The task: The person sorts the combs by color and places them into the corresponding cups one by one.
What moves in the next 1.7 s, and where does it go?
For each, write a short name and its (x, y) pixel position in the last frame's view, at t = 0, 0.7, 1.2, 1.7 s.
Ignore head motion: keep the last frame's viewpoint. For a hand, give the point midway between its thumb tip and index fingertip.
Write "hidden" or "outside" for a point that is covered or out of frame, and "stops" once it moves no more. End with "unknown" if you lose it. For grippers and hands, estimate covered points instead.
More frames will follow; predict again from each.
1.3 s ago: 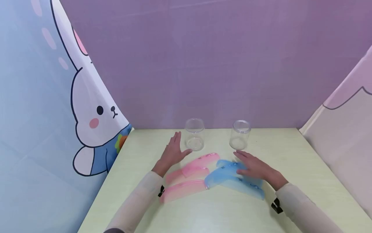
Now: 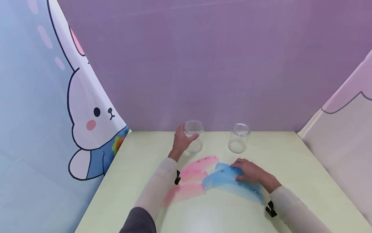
translucent blue comb: (225, 177) (224, 173) (224, 162) (224, 145)
right hand: (232, 174) (233, 171) (233, 161) (234, 147)

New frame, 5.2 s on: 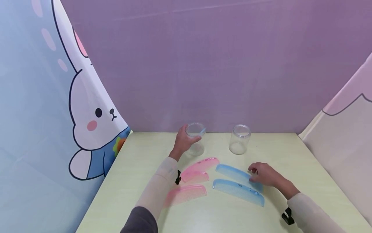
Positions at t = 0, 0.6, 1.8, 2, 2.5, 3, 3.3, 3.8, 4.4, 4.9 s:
translucent blue comb: (239, 175) (239, 176) (239, 174) (240, 172) (240, 161) (234, 152) (230, 147) (226, 140) (221, 134) (217, 130)
right hand: (248, 176) (249, 180) (251, 182) (252, 179) (251, 169) (245, 159) (241, 154) (238, 149) (233, 140) (228, 131)

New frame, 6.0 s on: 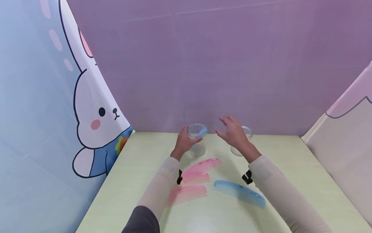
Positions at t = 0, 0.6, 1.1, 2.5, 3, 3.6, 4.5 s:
right hand: (217, 125) (227, 139) (236, 151) (249, 181) (250, 191) (254, 199) (254, 201)

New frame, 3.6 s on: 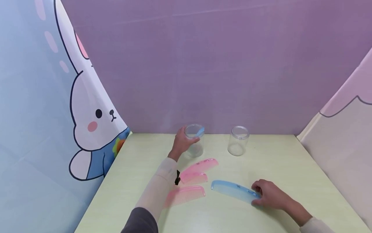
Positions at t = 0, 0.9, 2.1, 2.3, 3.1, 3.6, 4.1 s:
translucent blue comb: (237, 191) (237, 191) (236, 170) (235, 167) (231, 152) (229, 144) (222, 140)
right hand: (251, 198) (252, 199) (250, 178) (248, 174) (244, 161) (242, 154) (236, 149)

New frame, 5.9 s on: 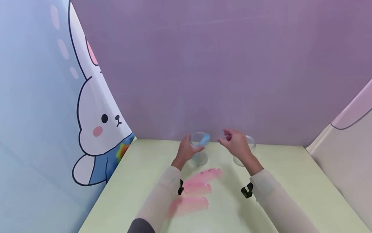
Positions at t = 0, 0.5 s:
right hand: (219, 136) (236, 132)

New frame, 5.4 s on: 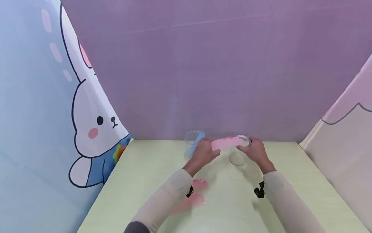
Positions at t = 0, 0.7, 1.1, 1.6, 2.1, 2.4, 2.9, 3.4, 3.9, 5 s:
translucent pink comb: (225, 144) (232, 139) (240, 145) stops
translucent pink comb: (196, 185) (196, 185) (196, 185) (196, 185) (196, 185) (196, 185) (196, 185) (196, 185) (186, 184) (186, 182)
left hand: (215, 147) (226, 138) (226, 141) (217, 149) (203, 158) (196, 163) (183, 172) (174, 185) (170, 191) (168, 191)

